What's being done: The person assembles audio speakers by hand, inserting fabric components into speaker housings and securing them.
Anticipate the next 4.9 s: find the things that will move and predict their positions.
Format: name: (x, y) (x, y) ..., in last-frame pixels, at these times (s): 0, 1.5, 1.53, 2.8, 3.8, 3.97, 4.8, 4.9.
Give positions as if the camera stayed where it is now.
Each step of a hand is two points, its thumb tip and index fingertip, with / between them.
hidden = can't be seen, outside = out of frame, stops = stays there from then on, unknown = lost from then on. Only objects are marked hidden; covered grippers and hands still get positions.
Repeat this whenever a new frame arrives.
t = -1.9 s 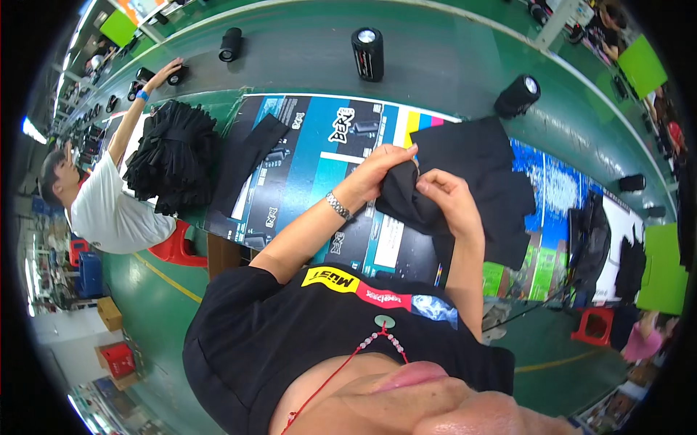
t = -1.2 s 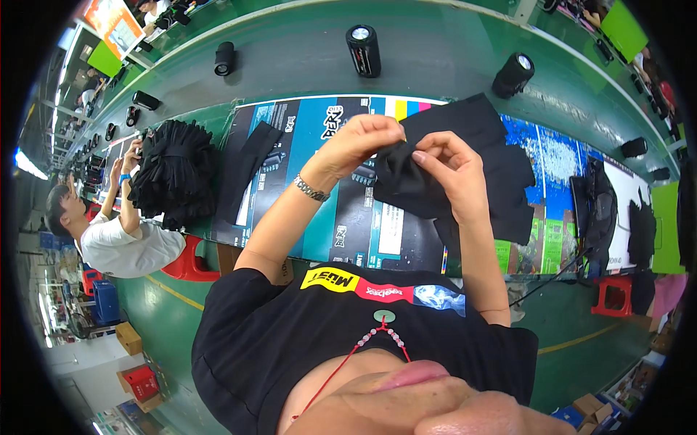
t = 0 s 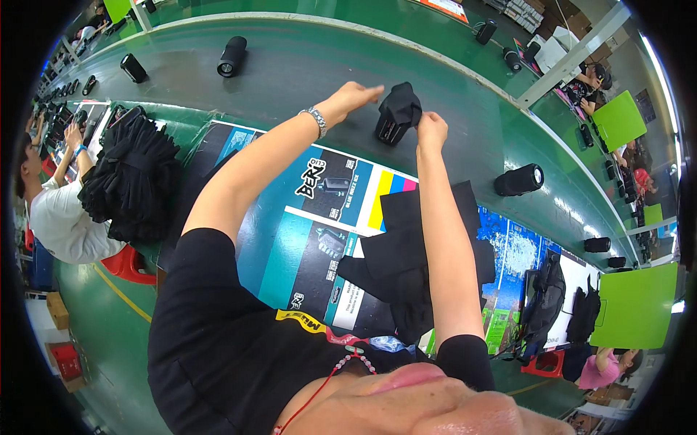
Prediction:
black fabric sleeve: (401, 104) (412, 133) (412, 128) (401, 120) (426, 124) (433, 125) (471, 165) (471, 165)
black cylindrical speaker: (392, 125) (436, 128) (434, 125) (406, 116) (424, 126) (431, 128) (476, 162) (476, 162)
left hand: (384, 90)/(373, 100) (413, 76)/(439, 106) (409, 74)/(439, 103) (402, 76)/(403, 73) (401, 62)/(412, 74) (422, 77)/(442, 98) (405, 132)/(405, 137) (400, 202)/(394, 194)
right hand: (417, 108)/(417, 113) (438, 128)/(428, 137) (440, 127)/(427, 133) (397, 111)/(425, 92) (487, 103)/(455, 103) (464, 93)/(433, 95) (497, 140)/(485, 143) (503, 161)/(491, 163)

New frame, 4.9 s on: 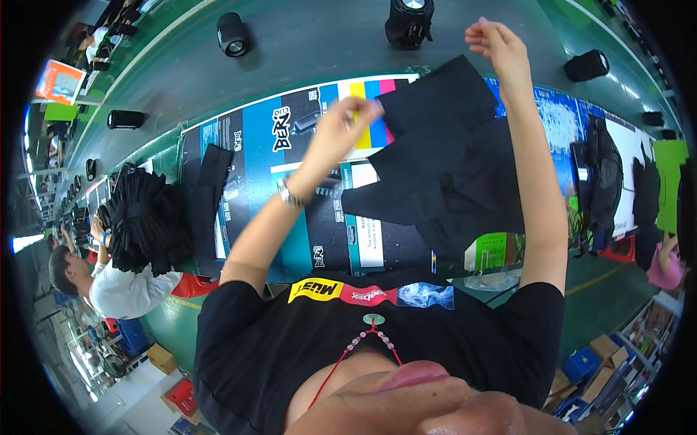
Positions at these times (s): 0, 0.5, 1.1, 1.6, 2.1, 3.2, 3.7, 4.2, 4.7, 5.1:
black fabric sleeve: (432, 100) (386, 139) (374, 132) (358, 134) (360, 132) (406, 208) (393, 215) (380, 193) (338, 216) (263, 160)
left hand: (379, 113)/(373, 106) (341, 129)/(353, 128) (368, 153)/(340, 134) (325, 139)/(308, 129) (321, 138)/(334, 123) (351, 195)/(376, 190) (334, 234)/(356, 234) (342, 206)/(361, 201) (325, 191)/(328, 192) (217, 142)/(236, 128)
right hand: (483, 20)/(472, 27) (411, 164)/(407, 208) (393, 126)/(386, 121) (388, 148)/(387, 136) (375, 147)/(385, 146) (432, 168)/(421, 183) (441, 172)/(435, 202) (406, 152)/(381, 157) (358, 191)/(362, 194) (255, 133)/(249, 127)

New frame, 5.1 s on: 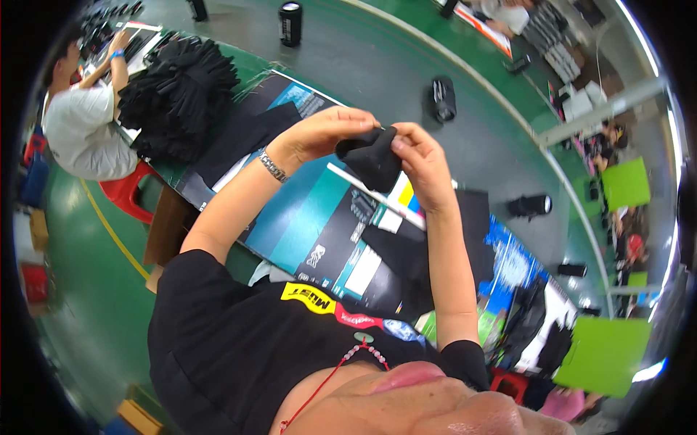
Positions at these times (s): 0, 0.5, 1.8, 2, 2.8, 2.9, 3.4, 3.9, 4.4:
black fabric sleeve: (372, 159) (306, 22) (380, 76) (387, 82) (381, 105) (384, 102) (425, 95) (430, 117) (446, 123)
black cylindrical speaker: (290, 24) (290, 24) (290, 24) (290, 24) (391, 94) (395, 95) (443, 102) (451, 114) (470, 121)
left hand: (359, 116)/(374, 122) (290, 2)/outside (375, 48)/(373, 60) (389, 57)/(389, 67) (379, 58)/(388, 68) (381, 53)/(397, 75) (381, 53)/(389, 59) (445, 90)/(441, 87) (465, 99)/(464, 94)
right hand: (395, 141)/(389, 132) (317, 8)/(315, 13) (393, 68)/(388, 74) (399, 72)/(393, 77) (396, 106)/(396, 106) (397, 102)/(396, 104) (453, 84)/(471, 86) (433, 106)/(452, 104) (448, 104)/(450, 109)

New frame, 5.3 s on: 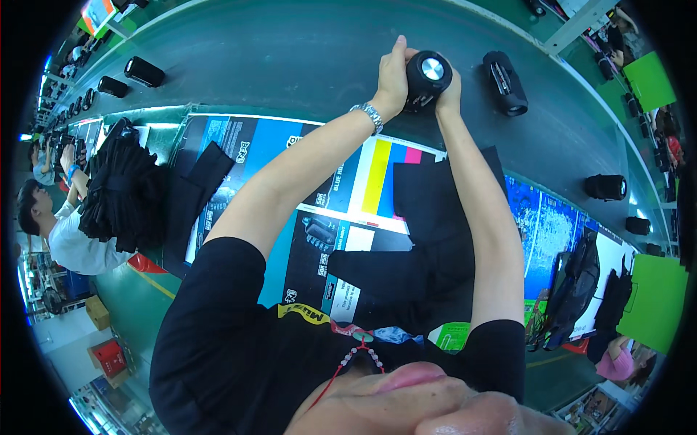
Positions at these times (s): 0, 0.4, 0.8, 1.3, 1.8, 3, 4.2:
black fabric sleeve: (425, 87) (429, 91) (450, 89) (445, 86) (442, 98) (457, 82) (543, 137)
black cylindrical speaker: (427, 80) (433, 86) (452, 83) (448, 83) (447, 99) (463, 80) (546, 137)
black fabric sleeve: (423, 187) (423, 187) (423, 187) (423, 187) (423, 187) (448, 189) (393, 223)
left hand: (396, 35)/(426, 57) (394, 34)/(433, 57) (421, 44)/(450, 63) (420, 29)/(457, 57) (449, 26)/(467, 65) (429, 197)/(432, 176) (388, 216)/(385, 206)
right hand: (442, 50)/(427, 54) (479, 55)/(448, 61) (493, 54)/(449, 53) (475, 99)/(481, 92) (469, 82)/(447, 74) (451, 84)/(494, 61) (381, 230)/(397, 227)

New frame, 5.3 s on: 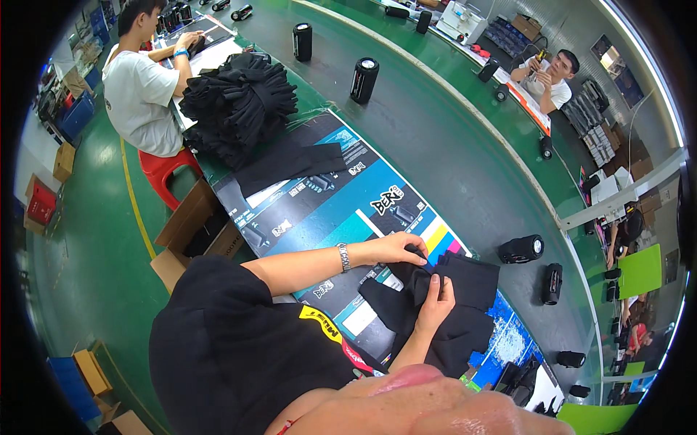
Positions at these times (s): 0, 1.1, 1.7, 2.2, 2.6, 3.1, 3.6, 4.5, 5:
black fabric sleeve: (420, 279) (418, 269) (417, 275) (417, 274) (412, 270) (408, 286) (411, 233) (419, 228) (431, 235)
left hand: (423, 262)/(424, 258) (424, 253)/(426, 251) (423, 259)/(424, 255) (424, 256)/(424, 251) (420, 253)/(421, 247) (414, 269)/(416, 264) (423, 215)/(426, 214) (415, 218)/(426, 211) (423, 228)/(428, 221)
right hand: (436, 275)/(431, 280) (374, 352)/(370, 349) (364, 370)/(361, 371) (362, 363)/(363, 357) (355, 381)/(378, 368) (382, 400)/(391, 390) (434, 229)/(430, 227) (430, 241)/(439, 241) (443, 247)/(450, 241)

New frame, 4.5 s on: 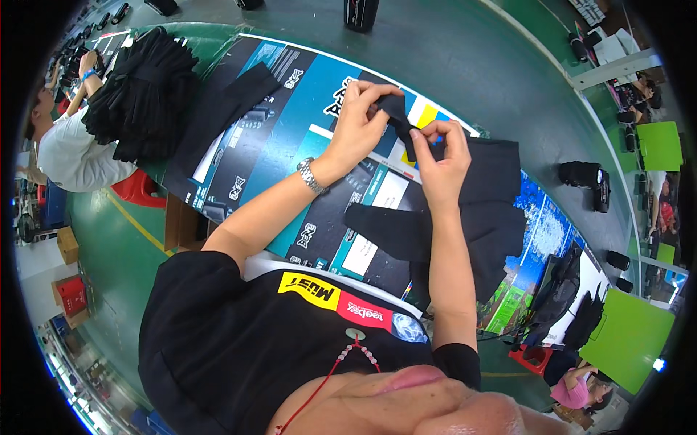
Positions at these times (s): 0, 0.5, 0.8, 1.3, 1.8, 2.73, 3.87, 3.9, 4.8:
black fabric sleeve: (399, 122) (418, 127) (443, 125) (422, 111) (418, 132) (416, 160) (470, 89) (469, 89) (478, 63)
left hand: (391, 110)/(402, 97) (404, 120)/(409, 109) (412, 137)/(415, 125) (393, 105)/(396, 95) (399, 113)/(409, 111) (376, 121)/(391, 124) (477, 52)/(475, 72) (473, 39)/(475, 62) (468, 45)/(461, 55)
right hand: (419, 135)/(430, 133) (439, 137)/(446, 128) (464, 126)/(459, 118) (443, 127)/(438, 117) (444, 124)/(433, 114) (459, 149)/(437, 148) (499, 97)/(483, 97) (496, 89)/(481, 87) (488, 69)/(481, 72)

